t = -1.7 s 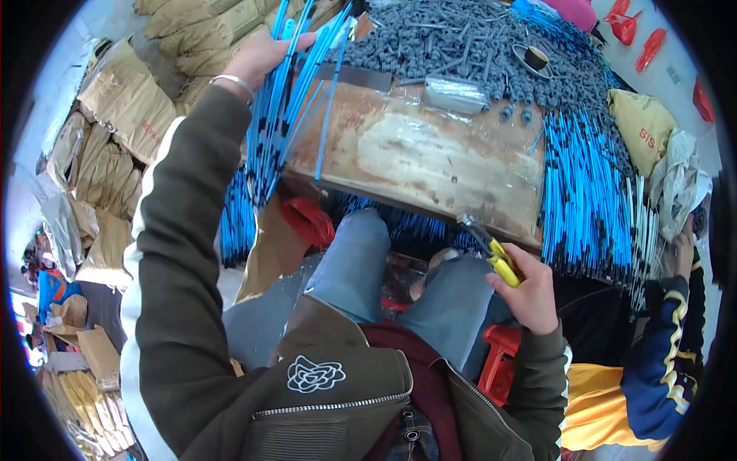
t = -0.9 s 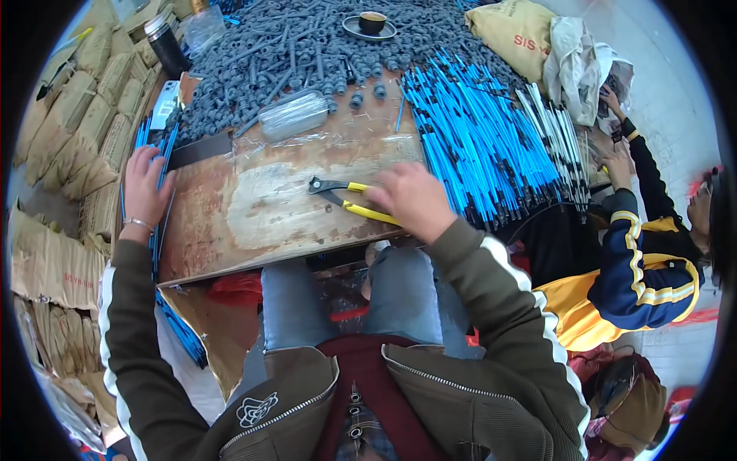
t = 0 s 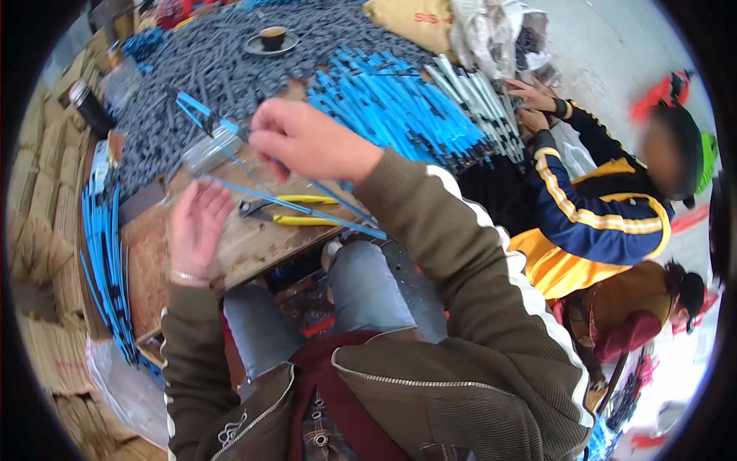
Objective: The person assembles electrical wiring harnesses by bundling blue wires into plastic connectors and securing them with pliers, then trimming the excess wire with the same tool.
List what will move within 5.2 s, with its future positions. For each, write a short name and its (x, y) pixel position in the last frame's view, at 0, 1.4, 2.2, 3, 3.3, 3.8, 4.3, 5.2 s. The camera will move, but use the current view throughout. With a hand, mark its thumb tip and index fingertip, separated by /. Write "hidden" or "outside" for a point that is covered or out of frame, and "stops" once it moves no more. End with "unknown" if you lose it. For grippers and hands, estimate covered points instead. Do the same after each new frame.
bunch of blue ribs with black tips: (282, 179) (246, 225) (263, 226) (255, 232) (254, 228) (254, 230) (257, 229) (252, 220)
left hand: (197, 186)/(210, 180) (201, 184)/(207, 175) (227, 169)/(244, 163) (209, 185)/(222, 175) (209, 184)/(219, 170) (217, 188)/(226, 179) (208, 186)/(219, 175) (222, 196)/(226, 177)
right hand: (262, 141)/(268, 140) (333, 121)/(341, 122) (291, 201)/(299, 206) (321, 131)/(322, 149) (284, 206)/(285, 200) (341, 104)/(348, 102) (248, 209)/(243, 203) (410, 56)/(416, 55)

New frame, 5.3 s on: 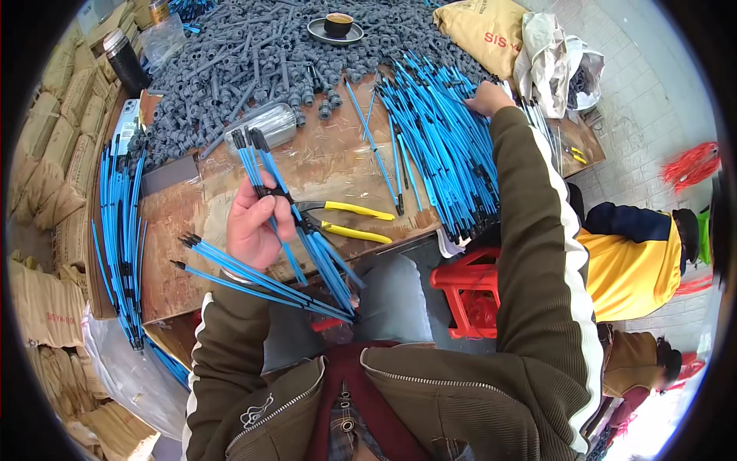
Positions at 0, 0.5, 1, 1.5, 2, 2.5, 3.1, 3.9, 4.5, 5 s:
bunch of blue ribs with black tips: (297, 225) (301, 232) (310, 228) (297, 224) (307, 232) (306, 232) (291, 229) (297, 234) (299, 244) (291, 298)
left hand: (264, 195)/(271, 173) (263, 182)/(276, 170) (272, 182)/(287, 168) (265, 191)/(274, 180) (262, 180)/(277, 173) (250, 179)/(273, 173) (251, 187)/(260, 172) (266, 182)/(274, 169) (269, 208)/(276, 193) (290, 277)/(287, 263)
right hand: (469, 91)/(479, 91) (491, 60)/(506, 71) (331, 222)/(343, 211) (444, 84)/(451, 89) (456, 57)/(459, 44) (367, 178)/(321, 160) (331, 202)/(319, 184) (418, 90)/(423, 80) (340, 243)/(357, 247) (367, 278)/(359, 265)

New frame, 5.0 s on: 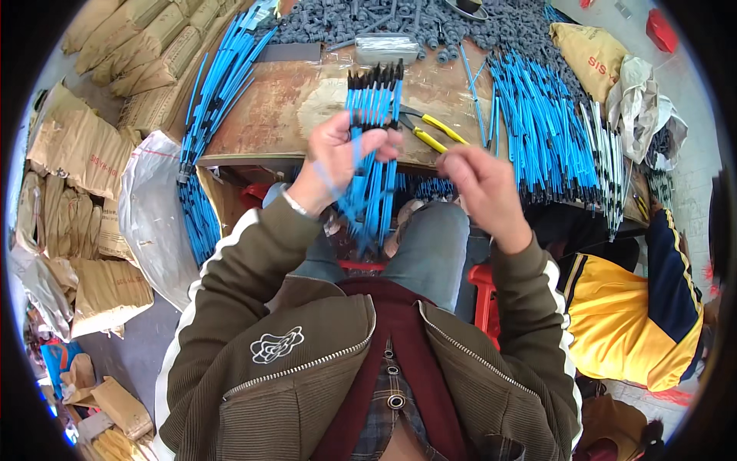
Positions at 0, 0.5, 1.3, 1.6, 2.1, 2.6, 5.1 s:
bunch of blue ribs with black tips: (372, 156) (366, 243) (363, 164) (361, 169) (363, 165) stops
left hand: (382, 135)/(384, 123) (375, 220)/(384, 212) (374, 157)/(382, 150) (374, 161)/(381, 153) stops
right hand: (445, 167)/(441, 157) (350, 202)/(339, 176) (398, 41)/(398, 38) (397, 47)/(395, 46) (402, 128)/(394, 116) (415, 127)/(405, 112) (397, 119)/(388, 110)

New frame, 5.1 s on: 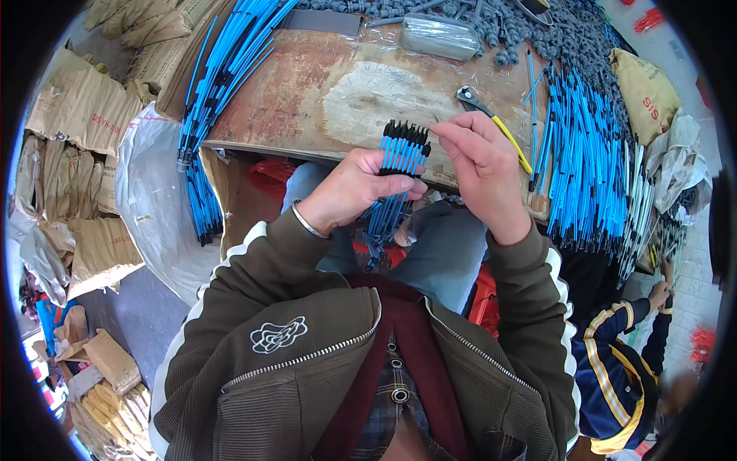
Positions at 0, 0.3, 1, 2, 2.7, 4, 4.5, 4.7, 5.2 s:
bunch of blue ribs with black tips: (396, 179) (395, 179) (395, 181) (392, 195) stops
thin metal wire: (424, 129) (422, 129) (417, 136) (393, 183) (390, 174) stops
left hand: (410, 182)/(421, 170) (409, 183)/(420, 170) (409, 186)/(421, 173) (404, 200)/(420, 190) (407, 194)/(423, 180) stops
right hand: (448, 140)/(440, 129) (446, 141)/(436, 127) (445, 146)/(431, 125) (458, 23)/(453, 17) (486, 184)/(473, 162) (488, 180)/(471, 154) stops

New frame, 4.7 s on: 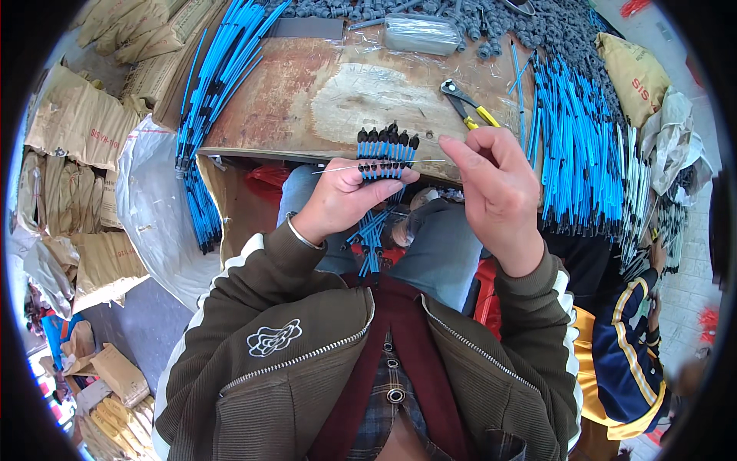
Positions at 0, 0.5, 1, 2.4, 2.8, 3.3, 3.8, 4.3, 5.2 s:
bunch of blue ribs with black tips: (381, 186) (382, 188) (378, 190) (372, 195) (370, 196) (369, 200) (372, 203) (372, 200) (371, 108)
thin metal wire: (381, 166) (380, 168) (374, 162) (369, 173) (367, 177) (363, 181) (371, 189) (366, 178) hidden
thin metal wire: (438, 141) (434, 140) (422, 142) (405, 147) (392, 151) (381, 156) (374, 159) (368, 149) hidden
left hand: (394, 187)/(407, 176) (396, 188)/(410, 173) (395, 190)/(408, 176) (390, 194)/(403, 183) (389, 199)/(403, 187) (388, 201)/(402, 189) (388, 202)/(400, 191) (388, 199)/(399, 184) (391, 120)/(409, 106)
right hand: (468, 163)/(449, 139) (469, 160)/(446, 140) (445, 159)/(436, 143) (436, 158)/(424, 142) (429, 160)/(416, 145) (414, 175)/(404, 147) (403, 174)/(389, 150) (399, 167)/(394, 145) (530, 116)/(536, 95)

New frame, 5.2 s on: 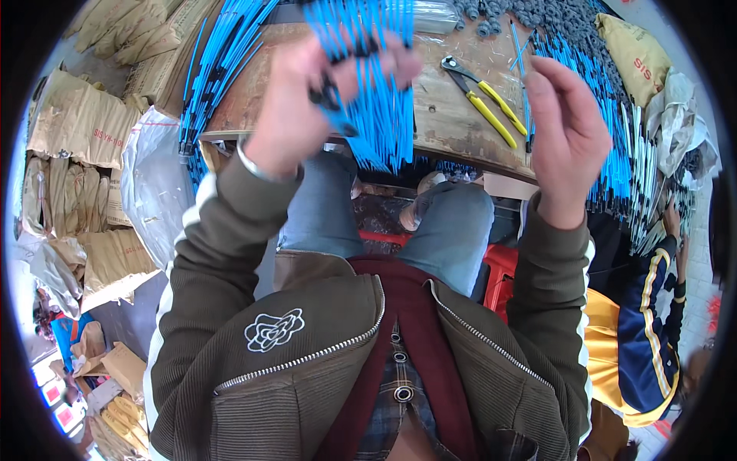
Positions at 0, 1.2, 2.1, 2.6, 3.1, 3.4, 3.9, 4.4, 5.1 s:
bunch of blue ribs with black tips: (368, 75) (379, 191) (379, 193) (372, 186) (366, 179) (373, 184) (375, 182) (365, 172) (363, 169)
thin metal wire: hidden (352, 254) (354, 254) (349, 243) (344, 235) (355, 241) (357, 239) (346, 222) (345, 219)
thin metal wire: hidden (384, 204) (384, 207) (375, 195) (372, 186) (383, 193) (385, 190) (374, 178) (373, 172)
thin metal wire: hidden hidden (442, 118) (423, 101) (420, 97) (424, 98) (424, 96) (408, 94) (400, 90)
left hand: (389, 85)/(407, 72) (381, 208)/(381, 203) (383, 207)/(387, 201) (375, 196)/(387, 197) (373, 204)/(390, 193) (379, 212)/(393, 201) (380, 207)/(395, 199) (374, 206)/(390, 188) (375, 199)/(389, 183)
right hand: (529, 80)/(534, 60) (460, 69)/(455, 58) (456, 131)/(448, 121) (437, 113)/(429, 105) (429, 108)/(422, 101) (442, 110)/(429, 100) (445, 110)/(431, 100) (425, 98)/(416, 92) (414, 91)/(409, 84)

